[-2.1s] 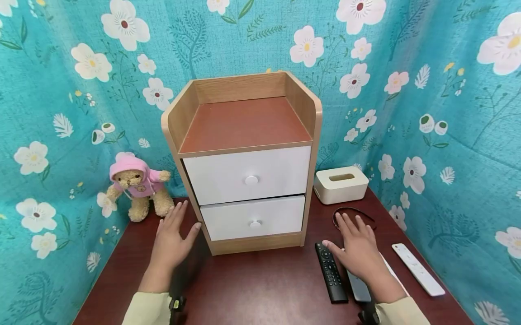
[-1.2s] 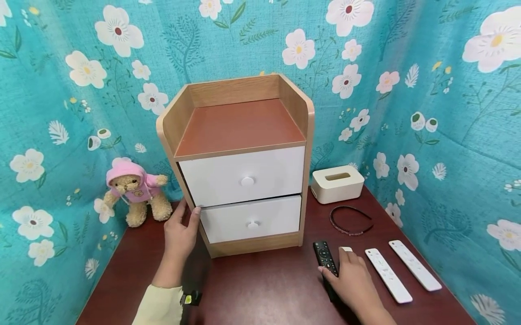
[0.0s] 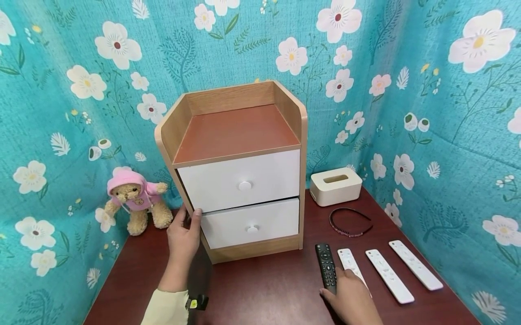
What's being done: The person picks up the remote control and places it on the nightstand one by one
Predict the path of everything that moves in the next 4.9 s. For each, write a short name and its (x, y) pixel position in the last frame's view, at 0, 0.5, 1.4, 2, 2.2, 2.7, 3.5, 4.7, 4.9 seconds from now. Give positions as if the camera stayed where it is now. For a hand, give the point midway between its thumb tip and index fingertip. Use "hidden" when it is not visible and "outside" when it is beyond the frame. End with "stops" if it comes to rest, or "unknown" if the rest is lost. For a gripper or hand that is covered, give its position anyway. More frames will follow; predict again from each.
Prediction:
black remote control: (327, 272) (327, 270) (323, 268) (324, 268) (324, 267) (331, 259) (308, 203) (226, 149) (221, 147)
right hand: (334, 282) (336, 290) (335, 292) (337, 289) (339, 290) (344, 277) (323, 219) (225, 158) (215, 158)

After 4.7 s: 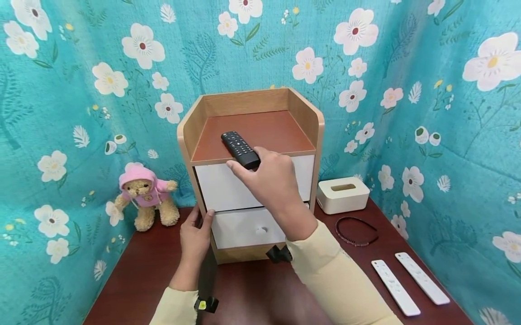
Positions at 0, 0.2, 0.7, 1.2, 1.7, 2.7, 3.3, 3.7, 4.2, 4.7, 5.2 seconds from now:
black remote control: (241, 150) (237, 148) (219, 145) stops
white remote control: (362, 275) (362, 275) (362, 275) (362, 275) (362, 275) (362, 275) (363, 280) (363, 278) (359, 269) (336, 230) (295, 170)
right hand: (244, 158) (234, 157) (217, 159) (236, 169) (314, 212) (369, 274) (371, 285) (370, 287) (366, 278) (342, 237) (304, 178)

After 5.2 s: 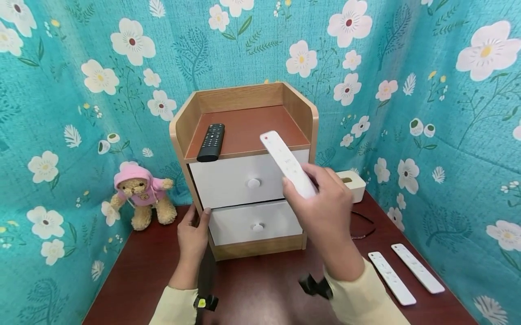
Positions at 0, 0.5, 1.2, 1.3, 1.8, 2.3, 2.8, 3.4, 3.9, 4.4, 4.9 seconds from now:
white remote control: (288, 165) (247, 134) (241, 138) stops
white remote control: (392, 278) (392, 278) (392, 278) (392, 278) (392, 278) (392, 278) (392, 278) (398, 275) (398, 273) (397, 271) (386, 245)
right hand: (297, 174) (257, 140) (244, 139) (243, 138) (240, 143) (302, 194) (366, 252) (396, 277) (404, 287) (404, 281) (390, 257)

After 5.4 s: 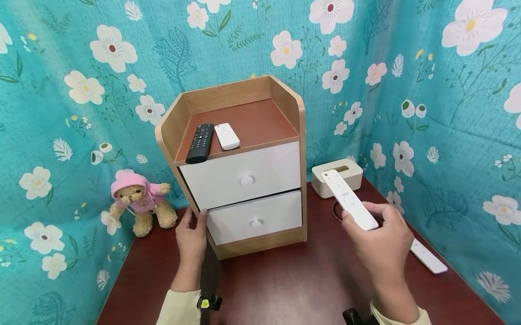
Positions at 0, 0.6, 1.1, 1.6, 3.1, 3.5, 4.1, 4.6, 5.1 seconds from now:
white remote control: (349, 200) (280, 147) (254, 135) (247, 133) stops
white remote control: (422, 253) (422, 253) (422, 253) (422, 253) (422, 253) (422, 253) (412, 249) (401, 245) (366, 217)
right hand: (360, 210) (290, 156) (259, 136) (252, 138) (383, 229) (413, 247) (429, 268) (415, 258) (381, 227)

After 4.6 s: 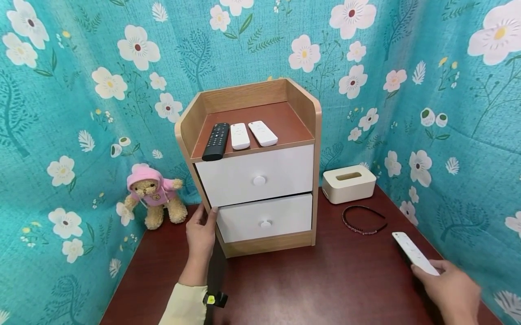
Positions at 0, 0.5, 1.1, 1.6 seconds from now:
white remote control: (416, 255) (381, 223) (339, 172) (295, 134)
right hand: (430, 271) (396, 236) (350, 183) (306, 139)

